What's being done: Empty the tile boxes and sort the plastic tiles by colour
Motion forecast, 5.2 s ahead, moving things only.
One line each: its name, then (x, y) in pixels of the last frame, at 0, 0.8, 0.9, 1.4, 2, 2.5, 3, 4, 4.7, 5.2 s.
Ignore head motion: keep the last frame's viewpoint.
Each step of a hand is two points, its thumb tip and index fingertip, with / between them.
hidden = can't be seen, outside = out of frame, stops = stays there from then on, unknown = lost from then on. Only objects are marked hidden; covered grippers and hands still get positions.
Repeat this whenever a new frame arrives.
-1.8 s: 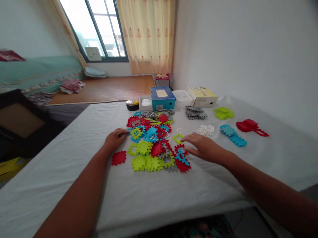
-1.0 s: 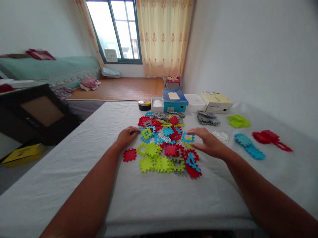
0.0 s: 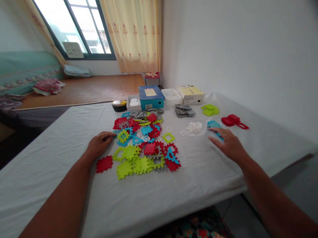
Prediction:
blue triangular tile: (172, 155) (212, 124) (226, 123) (225, 131) (225, 131) (225, 131) hidden hidden hidden hidden
solid blue tile: (147, 130) (147, 130) (147, 130) (147, 130) (147, 131) (166, 129) (226, 128) hidden hidden hidden
blue square frame tile: hidden hidden hidden hidden hidden hidden hidden (154, 131) (185, 126) (226, 129)
right hand: (210, 138)/(208, 131) (214, 129)/(213, 125) (226, 126)/(226, 124) (228, 127)/(226, 126) (145, 136)/(146, 129) (168, 133)/(163, 125) (227, 130)/(229, 124) (157, 136)/(152, 129) (189, 125)/(190, 123) (232, 127)/(233, 128)

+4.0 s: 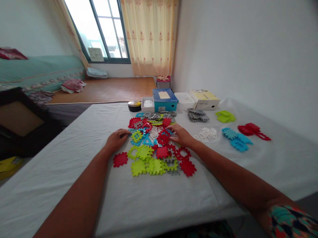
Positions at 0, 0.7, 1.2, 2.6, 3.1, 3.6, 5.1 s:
blue square frame tile: (168, 132) (201, 130) (243, 138) (244, 139) (244, 139) (244, 139) hidden
blue toothed tile: hidden hidden hidden (158, 142) (157, 141) (179, 138) hidden
right hand: (170, 138)/(166, 131) (205, 130)/(205, 128) (251, 136)/(253, 138) (162, 138)/(155, 138) (158, 149)/(154, 138) (179, 137)/(176, 133) (157, 140)/(151, 140)

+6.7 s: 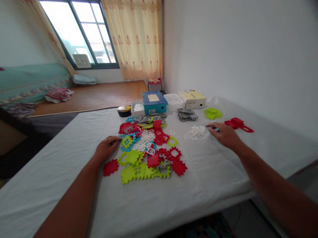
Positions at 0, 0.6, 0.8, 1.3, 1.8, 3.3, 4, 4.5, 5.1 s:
blue toothed frame tile: (130, 141) (130, 141) (132, 140) (154, 138) (219, 125) hidden hidden hidden hidden
red toothed tile: hidden hidden hidden hidden (159, 141) (159, 141) (159, 142) (161, 135) (248, 124)
small green frame tile: (127, 141) (127, 141) (128, 146) (132, 148) stops
right hand: (209, 130)/(205, 128) (134, 146)/(125, 144) (135, 147)/(125, 145) (153, 145)/(146, 135) (220, 129)/(219, 120) (163, 146)/(156, 140) (161, 148)/(157, 139) (164, 141)/(161, 132) (245, 125)/(249, 123)

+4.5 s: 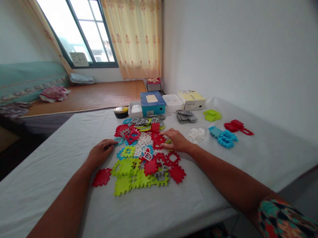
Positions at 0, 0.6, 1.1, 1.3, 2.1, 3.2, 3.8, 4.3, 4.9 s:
red toothed tile: (159, 139) (250, 128) (237, 126) (237, 126) hidden hidden hidden hidden hidden
red square frame tile: hidden (159, 145) (159, 145) (159, 145) (175, 135) hidden hidden hidden hidden
red tile with square hole: (172, 158) (172, 158) (172, 158) (172, 158) (172, 158) (172, 158) (172, 158) (183, 151) (246, 134)
right hand: (162, 145)/(159, 136) (247, 128)/(250, 126) (203, 131)/(199, 125) (173, 144)/(169, 138) (177, 142)/(175, 133) unknown

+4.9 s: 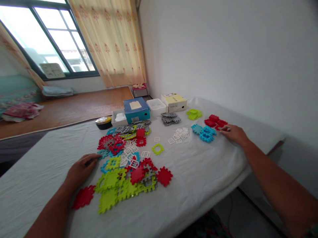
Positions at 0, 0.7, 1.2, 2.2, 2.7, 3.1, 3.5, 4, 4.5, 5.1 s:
red tile with square hole: (223, 128) (215, 128) (215, 128) hidden hidden hidden hidden hidden hidden hidden
solid red square tile: (164, 177) (164, 177) (168, 169) (222, 126) (217, 127) (217, 127) hidden hidden hidden hidden
green square frame tile: (158, 149) (158, 149) (158, 149) (158, 149) (158, 149) (157, 149) (178, 120) (195, 114) (189, 118) (189, 118)
small white square frame: (157, 139) (157, 139) (157, 139) (157, 139) (157, 139) (157, 139) (157, 139) (157, 139) (157, 139) (168, 133)
right hand: (220, 131)/(222, 131) (170, 171)/(165, 160) (169, 169)/(166, 159) (219, 130)/(218, 128) (169, 141)/(166, 138) (160, 156)/(154, 148) (177, 123)/(177, 119) (195, 117)/(194, 113) (167, 130)/(164, 128) (168, 133)/(166, 132)

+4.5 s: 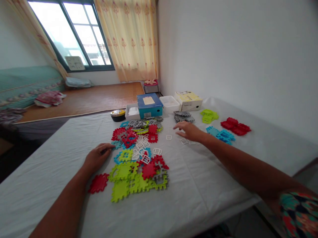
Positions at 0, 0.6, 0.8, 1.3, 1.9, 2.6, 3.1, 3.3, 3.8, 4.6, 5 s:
small white square frame: (169, 137) (180, 131) hidden hidden hidden hidden hidden hidden hidden hidden hidden
white window grid insert: (158, 151) (158, 151) (158, 151) (158, 151) (158, 152) (182, 138) hidden hidden hidden hidden hidden
small red square tile: (153, 138) (153, 138) (153, 138) (153, 138) (153, 138) (153, 138) (152, 140) (151, 147) (154, 149) (236, 126) (240, 127)
right hand: (181, 129)/(177, 126) (181, 132)/(178, 131) (177, 134)/(173, 129) (164, 153)/(158, 150) (160, 159)/(158, 154) (178, 135)/(180, 136) (159, 154)/(153, 144) (160, 155)/(155, 151) (159, 155)/(155, 151) (230, 129)/(231, 125) (234, 129)/(235, 125)

